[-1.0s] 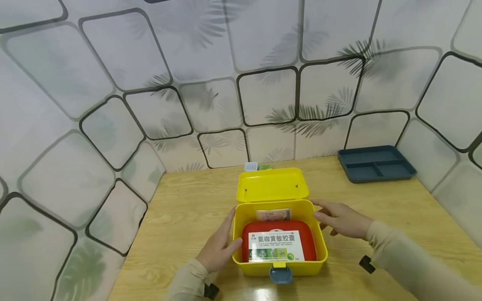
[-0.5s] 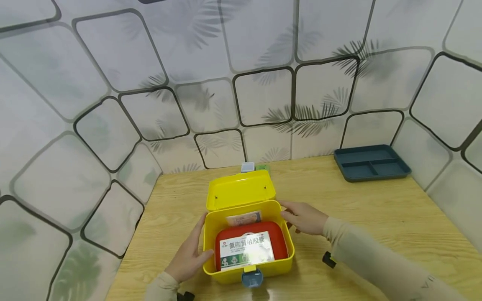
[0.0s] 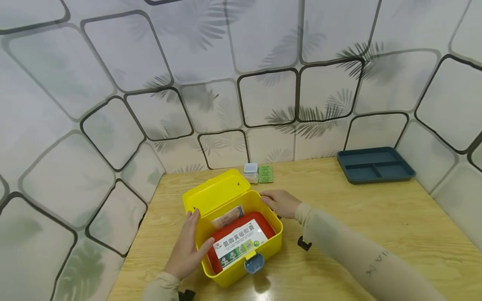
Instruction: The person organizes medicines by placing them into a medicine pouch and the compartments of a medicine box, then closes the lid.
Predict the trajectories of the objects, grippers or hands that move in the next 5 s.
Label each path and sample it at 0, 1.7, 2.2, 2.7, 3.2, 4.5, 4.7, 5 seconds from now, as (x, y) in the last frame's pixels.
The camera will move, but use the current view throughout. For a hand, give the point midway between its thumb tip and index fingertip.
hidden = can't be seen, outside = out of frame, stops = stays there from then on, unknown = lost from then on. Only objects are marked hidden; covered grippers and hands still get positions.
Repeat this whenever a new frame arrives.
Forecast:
dark blue compartment tray: (375, 165) (375, 165) (372, 165) (349, 172) (319, 186) (307, 199) stops
right hand: (259, 198) (355, 177) (348, 183) (329, 195) (301, 214) (341, 193) (337, 195) (338, 197)

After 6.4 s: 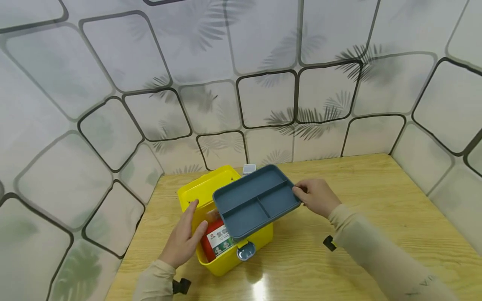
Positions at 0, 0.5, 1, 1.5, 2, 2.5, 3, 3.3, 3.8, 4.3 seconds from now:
dark blue compartment tray: (257, 201) (233, 215) (230, 221) stops
right hand: (292, 190) (269, 201) (263, 207) (264, 207) (262, 202) (261, 203) (262, 201) (276, 197) (268, 185) (266, 189)

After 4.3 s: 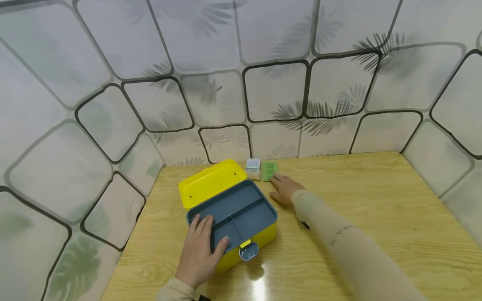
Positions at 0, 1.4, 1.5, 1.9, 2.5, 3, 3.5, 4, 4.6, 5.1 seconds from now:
green medicine blister pack: (270, 171) (308, 198) (308, 198) (307, 197) (304, 201) (301, 188) (283, 182) (259, 186) (243, 199) (235, 203)
left hand: (220, 225) (205, 222) (205, 222) unknown
right hand: (270, 186) (313, 201) (314, 200) (311, 202) (307, 199) (306, 183) (291, 173) (267, 177) (250, 193) (245, 201)

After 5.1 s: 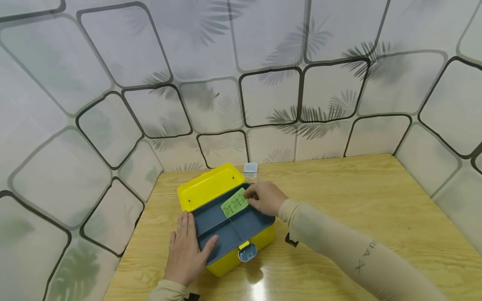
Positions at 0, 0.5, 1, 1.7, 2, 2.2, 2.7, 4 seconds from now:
green medicine blister pack: (235, 203) (229, 208) (225, 212) stops
white wrapped gauze roll: (252, 178) (252, 178) (252, 178) (252, 178) (252, 178) (252, 178) (251, 178) (278, 201)
right hand: (246, 199) (240, 204) (239, 206) (267, 178) (266, 178) (260, 179) (250, 180) (280, 203)

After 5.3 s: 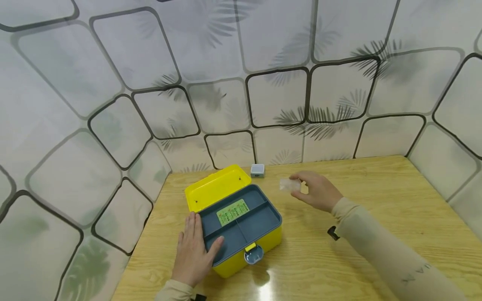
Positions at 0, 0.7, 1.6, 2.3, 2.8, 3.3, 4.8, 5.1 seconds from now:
white wrapped gauze roll: (291, 186) (271, 203) (265, 221) stops
small white and blue carton: (258, 171) (258, 171) (258, 171) (258, 171) (258, 171) (257, 171) (289, 188) (296, 192)
right hand: (290, 187) (272, 204) (265, 219) (268, 203) (274, 182) (263, 180) (290, 196) (297, 198)

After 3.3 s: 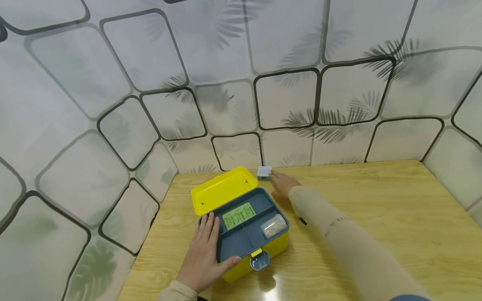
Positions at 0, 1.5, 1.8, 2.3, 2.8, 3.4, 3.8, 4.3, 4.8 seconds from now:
small white and blue carton: (264, 173) (297, 193) (304, 197) (305, 198) (306, 198) (304, 192) (287, 195) (261, 221) (242, 237)
right hand: (270, 183) (298, 200) (305, 202) (306, 195) (307, 195) (305, 190) (287, 193) (263, 217) (241, 228)

